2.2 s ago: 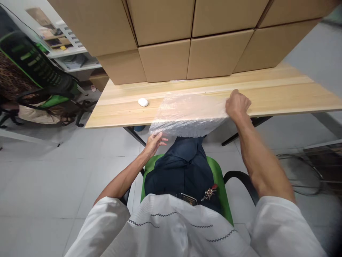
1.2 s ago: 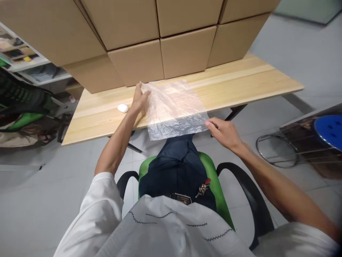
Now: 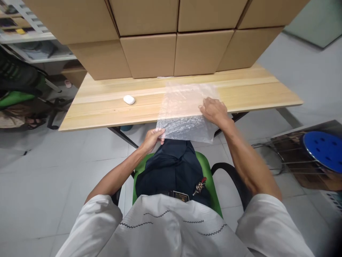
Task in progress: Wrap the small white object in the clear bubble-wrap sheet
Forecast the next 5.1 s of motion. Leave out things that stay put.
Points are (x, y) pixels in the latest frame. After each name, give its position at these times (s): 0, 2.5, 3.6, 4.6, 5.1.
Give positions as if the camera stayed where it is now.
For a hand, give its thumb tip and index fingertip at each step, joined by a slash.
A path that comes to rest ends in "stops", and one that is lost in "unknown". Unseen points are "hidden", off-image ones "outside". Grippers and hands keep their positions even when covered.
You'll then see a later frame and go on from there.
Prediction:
clear bubble-wrap sheet: (189, 111) (181, 113) (183, 114) stops
left hand: (168, 129)/(162, 137) (156, 140)/(147, 148) (153, 138)/(144, 148) (155, 140)/(148, 151) (154, 140)/(146, 151)
right hand: (200, 105)/(201, 103) (208, 86)/(207, 91) (216, 91)/(215, 92) (218, 91)/(217, 92) (219, 91)/(218, 92)

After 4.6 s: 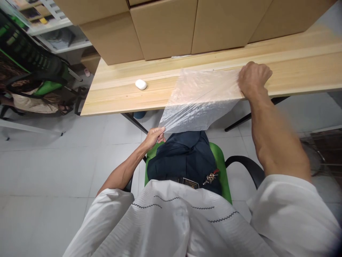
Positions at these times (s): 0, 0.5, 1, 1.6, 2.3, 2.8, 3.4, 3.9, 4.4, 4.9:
clear bubble-wrap sheet: (200, 99) (199, 99) (202, 97) (202, 96) (193, 100) (199, 91) (208, 95) (205, 98) stops
left hand: (166, 127)/(159, 138) (165, 127)/(157, 138) (160, 119)/(156, 130) (178, 116)/(176, 121) (167, 115)/(163, 118) (181, 112)/(177, 119) (186, 109)/(180, 121) (181, 108)/(171, 122) (180, 110)/(169, 122) (180, 111)/(169, 123)
right hand: (248, 69)/(246, 71) (249, 69)/(246, 71) (250, 66)/(246, 69) (264, 65)/(257, 65) (206, 73)/(208, 70) (228, 63)/(224, 64) (233, 64)/(233, 70) (237, 63)/(239, 69) unknown

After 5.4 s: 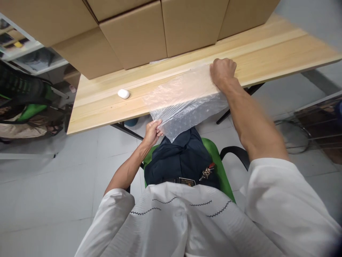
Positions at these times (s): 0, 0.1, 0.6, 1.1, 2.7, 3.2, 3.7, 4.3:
clear bubble-wrap sheet: (187, 99) (186, 100) (188, 96) (194, 93) (193, 95) (191, 97) (195, 95) (191, 97)
left hand: (165, 118)/(156, 128) (164, 117)/(157, 128) (173, 124)/(170, 134) (170, 117)/(166, 130) (179, 127)/(173, 136) (176, 126)/(173, 135) (178, 129)/(174, 138) (179, 132)/(172, 141)
right hand: (214, 65)/(215, 67) (214, 65)/(215, 67) (218, 63)/(220, 66) (225, 59)/(224, 73) (228, 68)/(231, 73) unknown

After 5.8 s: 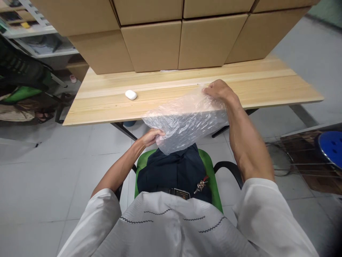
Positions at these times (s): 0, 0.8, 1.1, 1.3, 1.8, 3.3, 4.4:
left hand: (165, 135)/(162, 136) (162, 120)/(159, 126) (151, 109)/(155, 124) (152, 112)/(153, 128) (154, 116)/(153, 130) (147, 114)/(147, 125) (143, 112)/(144, 128)
right hand: (204, 92)/(207, 96) (207, 88)/(209, 95) (208, 88)/(208, 95) (210, 86)/(209, 93) (210, 88)/(213, 89) (207, 86)/(211, 93) (210, 88)/(209, 92)

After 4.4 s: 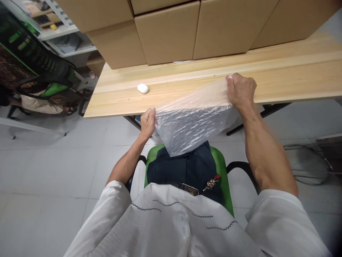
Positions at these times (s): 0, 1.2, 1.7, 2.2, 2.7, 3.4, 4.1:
clear bubble-wrap sheet: (196, 116) (203, 82) (199, 85) (197, 86) (198, 84) stops
left hand: (154, 106)/(154, 121) (166, 79)/(161, 89) (167, 72)/(163, 83) (171, 73)/(166, 73) (188, 88)/(185, 75) (184, 91)/(182, 82) (184, 88)/(181, 80)
right hand: (229, 79)/(227, 83) (265, 43)/(249, 53) (190, 86)/(191, 71) (201, 89)/(201, 80) (201, 86)/(202, 77) (222, 82)/(228, 74) (196, 91)/(196, 81)

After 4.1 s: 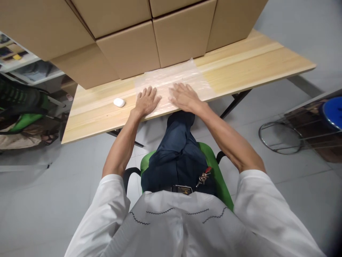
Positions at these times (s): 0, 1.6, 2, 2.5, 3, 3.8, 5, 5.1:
left hand: (160, 96)/(156, 89) (162, 104)/(152, 96) (161, 104)/(152, 96) (161, 106)/(151, 97) (157, 107)/(148, 98) (163, 99)/(157, 90) (154, 101)/(147, 94) (153, 101)/(147, 97)

